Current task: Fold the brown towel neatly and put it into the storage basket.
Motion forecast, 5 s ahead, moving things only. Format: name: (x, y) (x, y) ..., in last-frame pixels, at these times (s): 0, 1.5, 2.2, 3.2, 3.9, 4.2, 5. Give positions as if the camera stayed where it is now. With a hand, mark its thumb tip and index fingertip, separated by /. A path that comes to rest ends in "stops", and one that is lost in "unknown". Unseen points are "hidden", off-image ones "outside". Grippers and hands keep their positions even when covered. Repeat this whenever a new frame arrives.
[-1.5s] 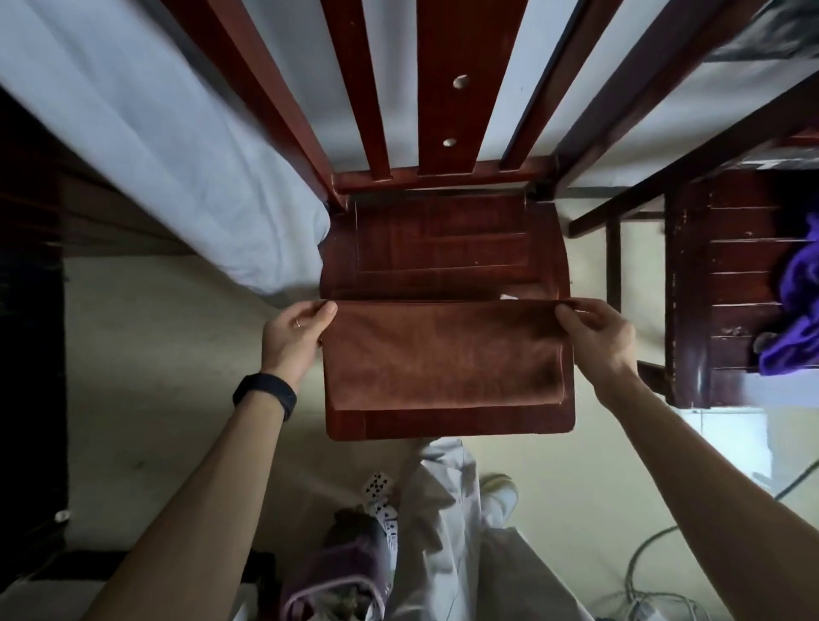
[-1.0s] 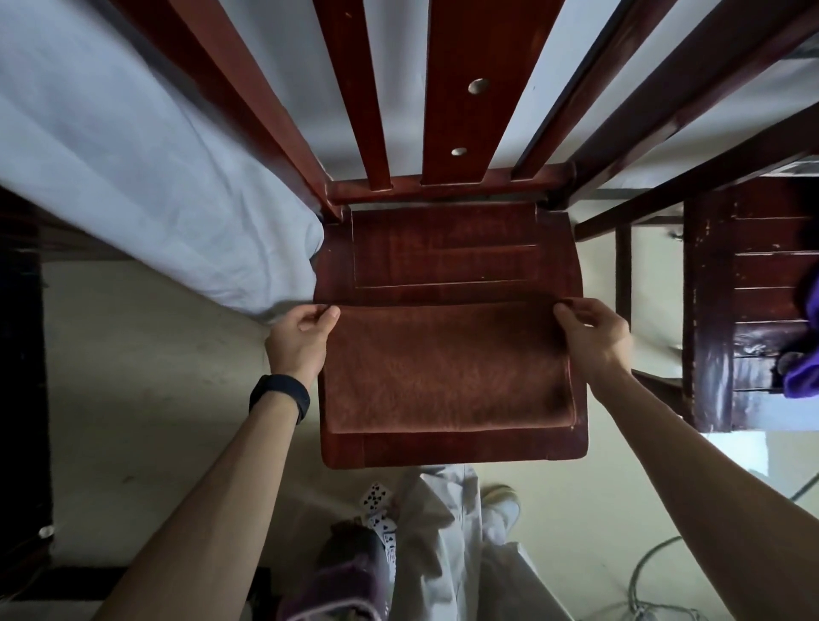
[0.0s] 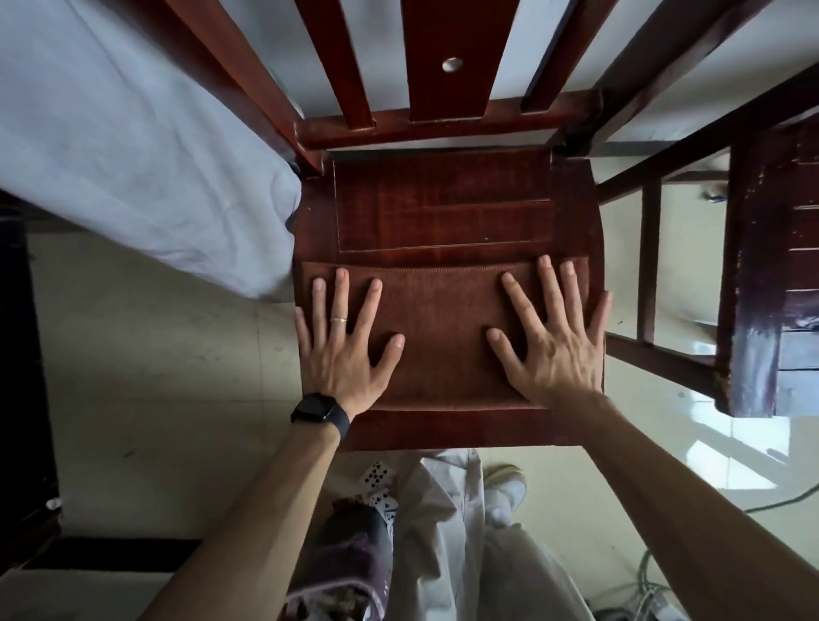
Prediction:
brown towel: (445, 335) (508, 439) (498, 371) (497, 341) (497, 341) (495, 345) outside
left hand: (396, 337)/(372, 286) (440, 556)/(427, 554) (426, 319)/(415, 318) (487, 365)/(482, 308) (432, 330)/(390, 288) (436, 324)/(412, 313) outside
right hand: (494, 331)/(513, 277) (596, 553)/(609, 560) (583, 326)/(578, 321) (515, 353)/(529, 309) (562, 345)/(596, 322) (540, 327)/(562, 323) outside

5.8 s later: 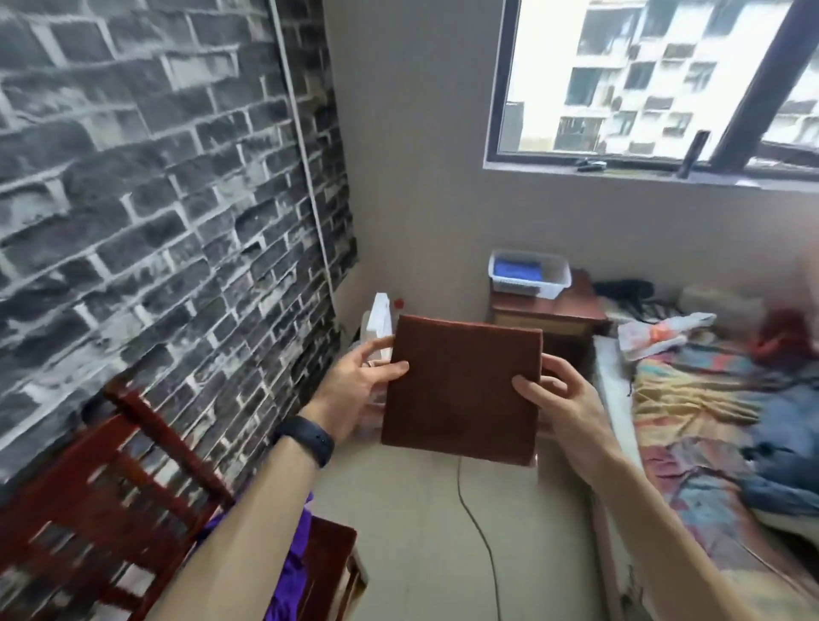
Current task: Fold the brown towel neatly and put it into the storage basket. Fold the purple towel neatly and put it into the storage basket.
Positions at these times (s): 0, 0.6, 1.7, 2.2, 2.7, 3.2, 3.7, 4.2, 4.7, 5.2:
brown towel: (462, 388) (534, 249) (530, 253) (521, 260) (521, 263) (521, 263) (521, 263) (521, 263) hidden hidden
left hand: (407, 365)/(407, 341) (502, 238)/(502, 232) (511, 245)/(511, 245) (503, 253)/(498, 256) (511, 248)/(509, 242) (516, 262)/(514, 253) (515, 259)/(511, 251) (480, 262)/(474, 262) (450, 344)/(435, 348) (408, 473)/(384, 484)
right hand: (517, 381)/(522, 356) (570, 248)/(576, 241) (551, 254)/(551, 254) (541, 260)/(542, 258) (538, 249)/(544, 247) (523, 265)/(527, 260) (525, 260)/(527, 257) (504, 234)/(495, 236) (458, 304)/(446, 310) (405, 396)/(389, 402)

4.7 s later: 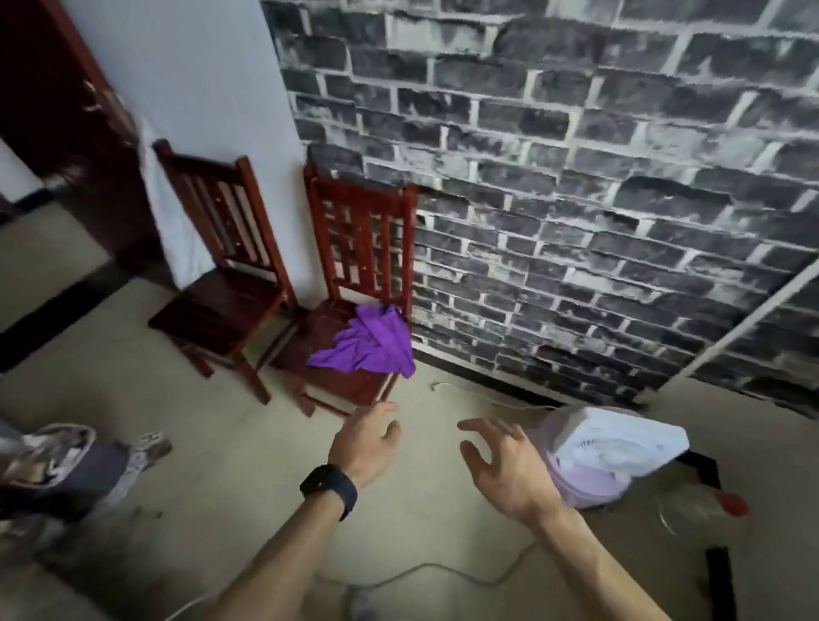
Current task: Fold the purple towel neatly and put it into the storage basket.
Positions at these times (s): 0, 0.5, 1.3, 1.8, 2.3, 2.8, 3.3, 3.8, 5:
purple towel: (370, 343) (370, 343) (370, 343) (369, 342) (334, 294) (313, 241) (257, 236) (161, 226) (121, 265)
left hand: (397, 425)/(401, 409) (268, 367)/(273, 352) (295, 321)/(295, 310) (312, 353)/(318, 340) (305, 314)/(311, 305) (299, 232)/(303, 236) (234, 208)/(265, 183) (162, 184)/(201, 150) (89, 208)/(86, 203)
right hand: (465, 444)/(457, 425) (333, 363)/(332, 348) (348, 320)/(356, 316) (369, 338)/(386, 330) (356, 276)/(360, 274) (321, 221)/(322, 212) (302, 229)/(312, 221) (222, 296)/(233, 306) (189, 266)/(183, 265)

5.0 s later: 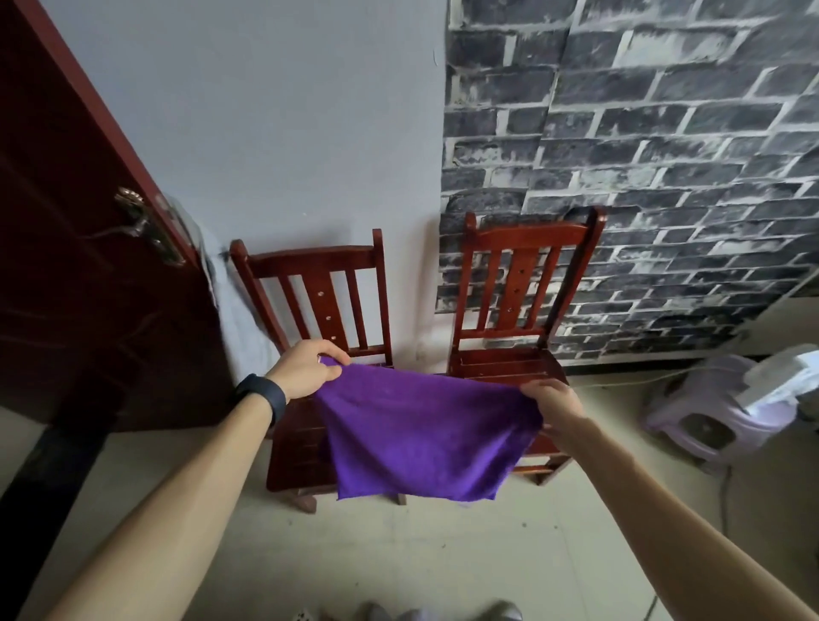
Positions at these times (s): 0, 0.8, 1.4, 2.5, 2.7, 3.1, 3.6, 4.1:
purple towel: (422, 430) (383, 415) (368, 452) (328, 403) (327, 388) (327, 388) (328, 392) (334, 392)
left hand: (339, 371)/(350, 366) (298, 427)/(307, 398) (269, 445)/(267, 436) (271, 368)/(267, 373) (279, 384)/(283, 367) (286, 466)/(275, 467) (280, 462)/(278, 464) (289, 460)/(287, 462)
right hand: (521, 391)/(522, 393) (485, 376)/(485, 366) (466, 425)/(463, 406) (388, 361)/(390, 359) (384, 365)/(394, 351) (387, 454)/(400, 457) (389, 446)/(391, 448) (399, 439)/(401, 442)

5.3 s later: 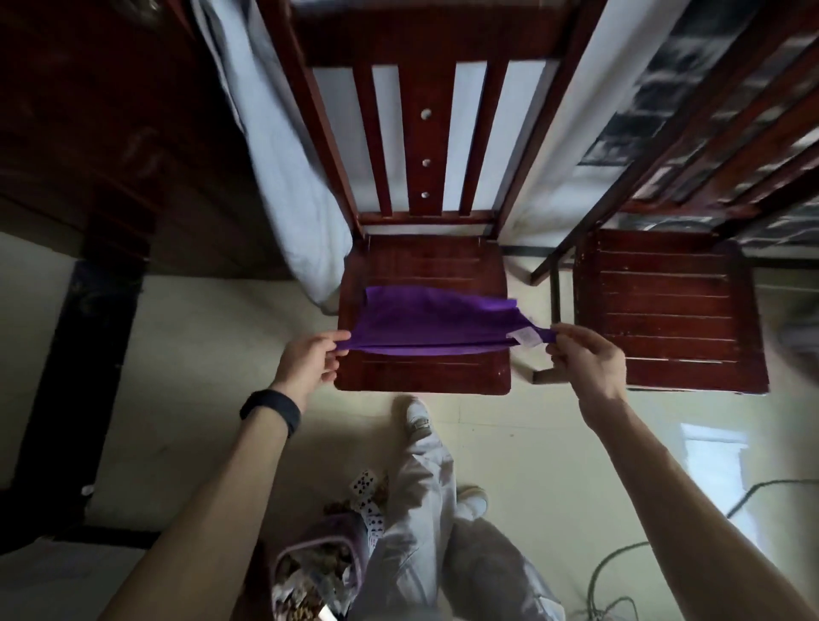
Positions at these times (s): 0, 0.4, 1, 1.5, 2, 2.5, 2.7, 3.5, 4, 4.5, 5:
purple towel: (438, 323) (473, 397) (448, 354) (441, 218) (428, 299) (429, 313) (430, 313) (430, 317) (429, 315) (430, 319) (453, 315)
left hand: (332, 349)/(351, 338) (308, 293)/(301, 283) (293, 304)/(285, 296) (292, 210)/(297, 202) (322, 378)/(331, 366) (351, 328)/(349, 328) (359, 292)/(355, 294) (359, 283)/(358, 285) (390, 301)/(380, 281) (395, 322)/(383, 292) (447, 296)/(467, 268)
right hand: (557, 345)/(549, 332) (669, 338)/(670, 322) (639, 334)/(639, 321) (620, 217)/(606, 206) (559, 372)/(549, 362) (522, 332)/(523, 331) (512, 296)/(512, 295) (508, 284)/(506, 284) (475, 300)/(485, 283) (481, 312)/(489, 290) (467, 390)/(490, 380)

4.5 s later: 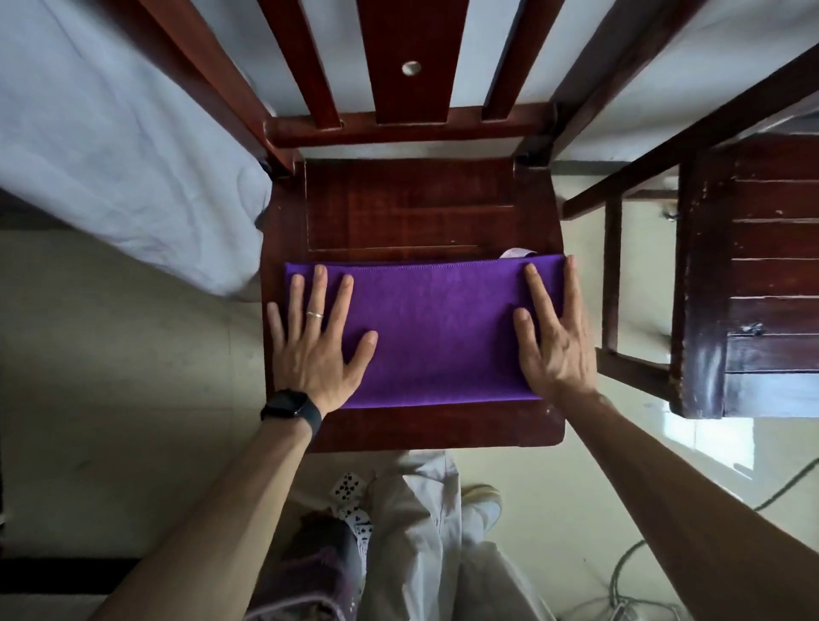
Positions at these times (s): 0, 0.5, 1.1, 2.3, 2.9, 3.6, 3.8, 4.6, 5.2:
purple towel: (430, 333) (472, 324) (472, 329) (484, 378) (481, 372) (481, 370) (481, 370) (490, 391) hidden
left hand: (369, 335)/(344, 281) (458, 285)/(495, 230) (459, 465)/(458, 475) (417, 315)/(408, 320) (424, 325)/(403, 297) (459, 376)/(454, 320) (443, 358)/(413, 306) (435, 385)/(434, 361) unknown
right hand: (519, 313)/(534, 270) (498, 454)/(534, 427) (571, 426)/(570, 435) (564, 325)/(560, 323) (559, 334)/(565, 333) (497, 368)/(537, 324) (546, 369)/(582, 347) (552, 398)/(553, 379) unknown

